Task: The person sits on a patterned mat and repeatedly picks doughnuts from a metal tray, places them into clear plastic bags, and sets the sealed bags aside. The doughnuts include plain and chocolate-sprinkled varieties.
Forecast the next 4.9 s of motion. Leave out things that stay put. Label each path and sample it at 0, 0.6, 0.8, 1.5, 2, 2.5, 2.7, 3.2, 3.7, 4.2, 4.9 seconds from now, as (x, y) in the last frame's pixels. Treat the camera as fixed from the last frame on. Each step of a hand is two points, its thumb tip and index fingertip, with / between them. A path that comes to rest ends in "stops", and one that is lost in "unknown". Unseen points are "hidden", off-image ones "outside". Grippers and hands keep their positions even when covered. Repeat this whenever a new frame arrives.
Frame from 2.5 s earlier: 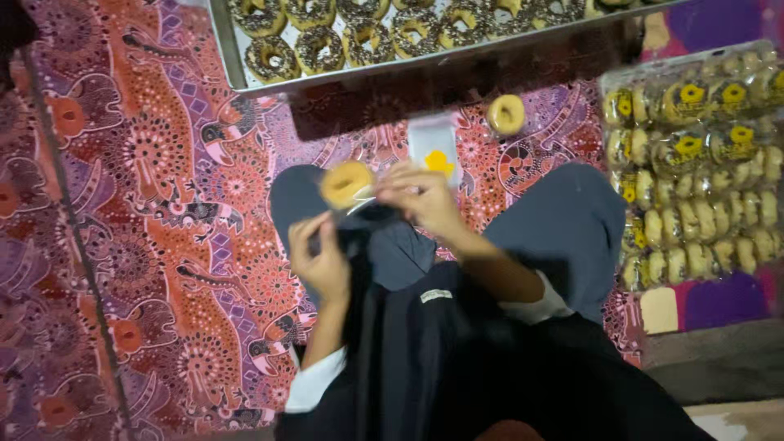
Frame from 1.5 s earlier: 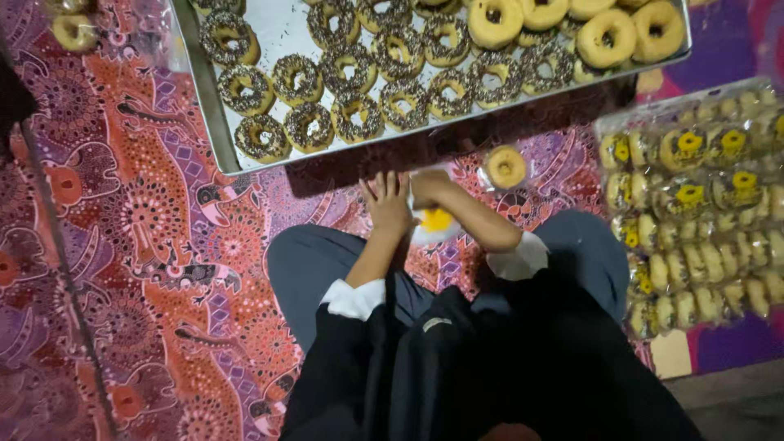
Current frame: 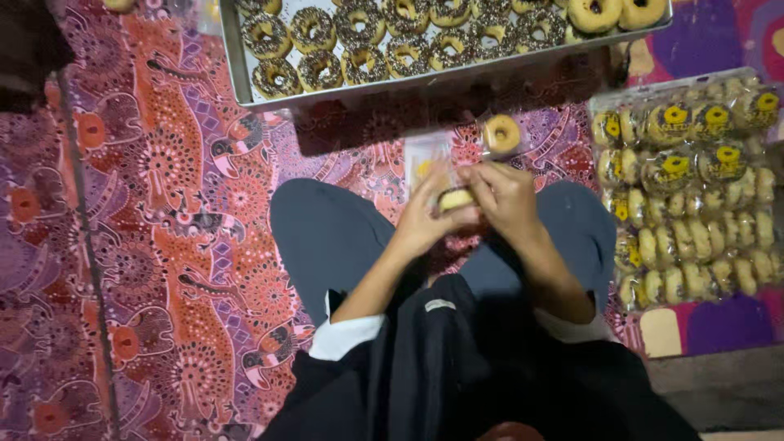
bagged sprinkled doughnut: (500, 134) (500, 134) (500, 134) (500, 134) (491, 138) (483, 142) (475, 156) (414, 176) (431, 240) (428, 220) (478, 239)
bagged sprinkled doughnut: (454, 201) (410, 233) (397, 243) (400, 206) (495, 134) (484, 132) (475, 148) (404, 176) (416, 236) (430, 227) (473, 243)
left hand: (440, 186)/(438, 172) (418, 241)/(434, 231) (379, 225)/(401, 207) (385, 223)/(385, 218) (501, 132)/(494, 118) (483, 131)/(458, 116) (470, 146)/(461, 130) (392, 176)/(408, 169) (408, 222)/(438, 226) (423, 221)/(423, 200) (469, 232)/(469, 218)
right hand: (474, 180)/(467, 171) (450, 254)/(435, 235) (406, 241)/(398, 221) (413, 198)/(410, 190) (495, 124)/(501, 122) (507, 128)/(505, 119) (495, 135)/(496, 123) (476, 180)/(474, 173) (443, 250)/(419, 201) (433, 228)/(439, 177) (473, 265)/(480, 209)

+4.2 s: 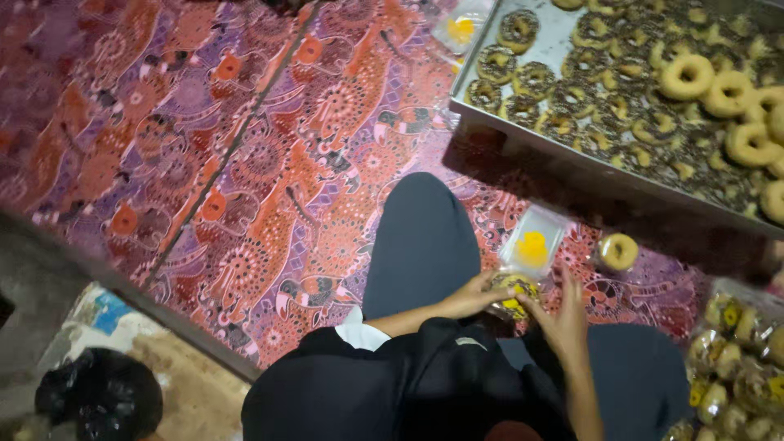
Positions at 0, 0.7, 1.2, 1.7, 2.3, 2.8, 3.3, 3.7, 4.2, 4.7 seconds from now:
bagged doughnut pair: (616, 252) (616, 252) (616, 252) (620, 264) (705, 418) outside outside outside outside hidden
bagged sprinkled doughnut: (514, 295) (572, 342) outside outside outside stops
bagged sprinkled doughnut: (511, 303) (542, 342) hidden hidden hidden hidden hidden hidden hidden hidden
chocolate-sprinkled doughnut: hidden hidden hidden hidden hidden hidden (765, 186) (765, 186) (760, 187) (569, 270)
clear plastic bag with yellow logo: hidden hidden hidden hidden hidden hidden (507, 252) (510, 262) (517, 189) (565, 231)
left hand: (507, 294)/(514, 277) (544, 331)/(546, 320) (561, 261)/(548, 237) (589, 277)/(568, 251) (620, 353)/(649, 416) (466, 230)/(476, 239) (502, 246)/(500, 216) (500, 260)/(511, 211) (509, 183)/(527, 194) (563, 201)/(576, 209)
right hand: (517, 305)/(549, 266) (534, 362)/(572, 316) outside outside outside/(712, 420) outside (545, 240)/(554, 231) (506, 244)/(506, 233) (708, 218)/(712, 202) (586, 284)/(569, 262)

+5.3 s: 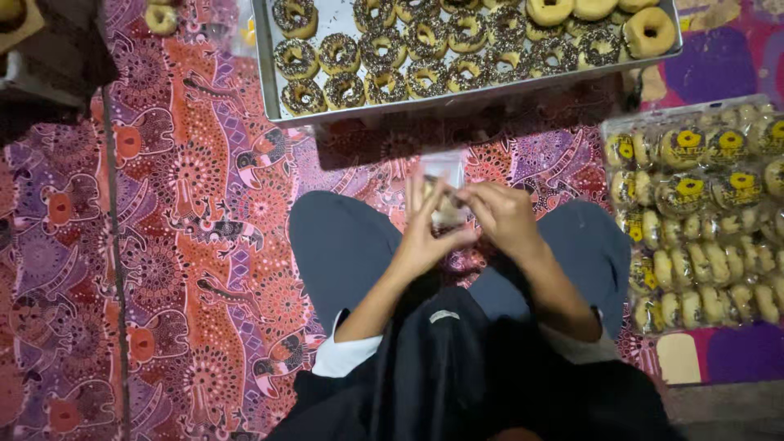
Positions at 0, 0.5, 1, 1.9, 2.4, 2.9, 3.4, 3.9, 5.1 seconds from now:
chocolate-sprinkled doughnut: (443, 206) (467, 262) (438, 288) (389, 217) (350, 238) (516, 165) stops
clear plastic bag with yellow logo: (443, 203) (465, 253) (438, 285) (389, 213) (351, 238) (516, 165) stops
clear plastic bag with yellow logo: hidden hidden hidden hidden hidden (448, 199) (447, 206) (391, 164) (446, 203)
left hand: (439, 201)/(428, 181) (446, 214)/(470, 214) (443, 241)/(447, 238) (367, 229)/(369, 228) (352, 256)/(348, 249) (442, 208)/(428, 170) (440, 208)/(425, 161) (371, 158)/(386, 149) (450, 193)/(444, 179)
right hand: (466, 196)/(465, 184) (474, 233)/(466, 209) (505, 207)/(498, 189) (411, 211)/(406, 209) (381, 233)/(383, 225) (483, 172)/(488, 153) (427, 181)/(426, 172) (428, 159)/(420, 137) (477, 217)/(485, 195)

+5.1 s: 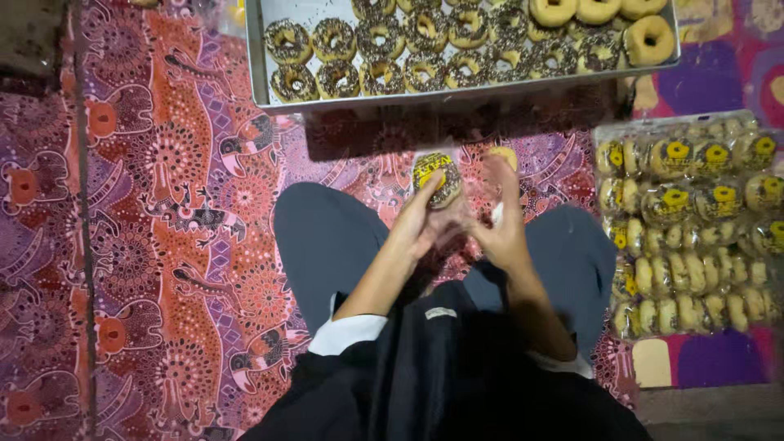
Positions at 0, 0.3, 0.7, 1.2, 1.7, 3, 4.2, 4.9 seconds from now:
chocolate-sprinkled doughnut: (435, 180) (450, 234) (447, 280) (452, 279) (472, 281) (507, 165) stops
clear plastic bag with yellow logo: (436, 186) (450, 226) (449, 274) (453, 273) hidden (507, 164) stops
clear plastic bag with yellow logo: hidden hidden hidden hidden hidden (440, 194) (444, 202) (400, 135)
left hand: (441, 176)/(435, 163) (439, 194)/(451, 186) (449, 243)/(466, 240) (448, 255)/(454, 254) (463, 259)/(470, 252) (426, 193)/(413, 178) (437, 203)/(414, 152) (381, 136)/(406, 131)
right hand: (466, 200)/(475, 177) (482, 196)/(472, 178) (511, 219)/(506, 199) (488, 246)/(486, 229) (485, 249)/(480, 233) (523, 166)/(528, 163) (430, 185)/(438, 182) (515, 18)/(519, 10)

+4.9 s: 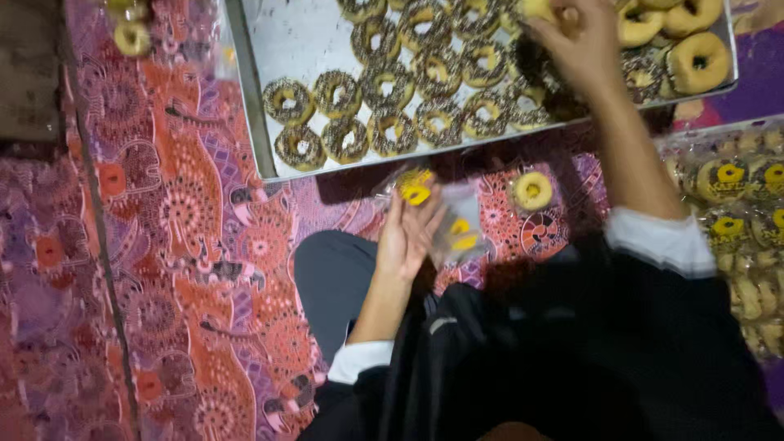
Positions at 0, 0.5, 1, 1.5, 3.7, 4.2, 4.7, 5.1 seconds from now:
chocolate-sprinkled doughnut: (543, 12) (476, 277) (506, 377) hidden hidden hidden hidden hidden
chocolate-sprinkled doughnut: hidden hidden hidden hidden hidden (499, 251) (509, 305) (531, 387)
clear plastic bag with yellow logo: (413, 191) (450, 222) (491, 321) hidden (539, 192) stops
clear plastic bag with yellow logo: hidden hidden hidden hidden (423, 198) (479, 232) (509, 303) (535, 380)
left hand: (391, 194)/(419, 182) (465, 233)/(458, 206) (473, 299)/(476, 286) (513, 399)/(524, 385) (398, 203)/(437, 185) (462, 230)/(464, 202) (512, 299)/(469, 254) (526, 359)/(534, 345)
right hand: (538, 47)/(542, 36) (493, 263)/(489, 227) (510, 301)/(502, 287) (505, 346)/(493, 336) unknown

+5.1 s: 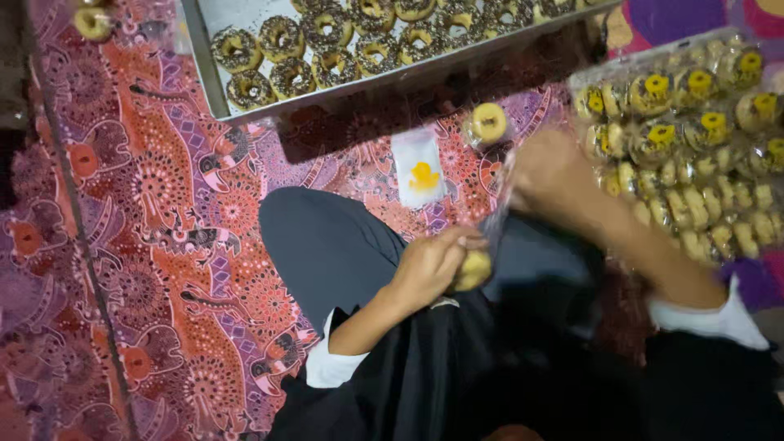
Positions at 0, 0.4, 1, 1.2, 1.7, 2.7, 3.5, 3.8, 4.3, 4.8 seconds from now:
chocolate-sprinkled doughnut: hidden hidden hidden hidden hidden hidden (543, 206) (608, 231) (576, 215) (759, 227)
chocolate-sprinkled doughnut: (488, 123) (488, 123) (488, 123) (488, 123) (488, 123) (488, 123) (542, 184) (607, 207) (582, 196) (770, 222)
chocolate-sprinkled doughnut: hidden hidden hidden hidden (544, 188) (701, 168) (757, 133) stops
chocolate-sprinkled doughnut: (470, 268) (432, 252) (409, 199) (474, 132) (507, 196) hidden hidden hidden hidden hidden
clear plastic bag with yellow logo: (488, 123) (488, 123) (488, 123) (497, 141) (530, 205) (693, 172) (757, 133) stops
clear plastic bag with yellow logo: (473, 261) (432, 252) (409, 199) (474, 132) (507, 196) hidden hidden hidden hidden hidden
left hand: (461, 240)/(471, 232) (391, 212)/(423, 199) (398, 223)/(390, 214) (463, 149)/(456, 138) (488, 175)/(505, 183) (446, 152)/(453, 158) (497, 181)/(511, 194) (527, 219)/(537, 213) (539, 210)/(544, 194) (359, 160)/(356, 159)
right hand: (492, 209)/(496, 193) (426, 236)/(420, 231) (430, 199)/(428, 188) (486, 136)/(490, 131) (533, 222)/(517, 173) (648, 184)/(699, 160) (576, 228)/(591, 172) (590, 245)/(606, 187) (581, 217)/(603, 187) (761, 224)/(759, 223)

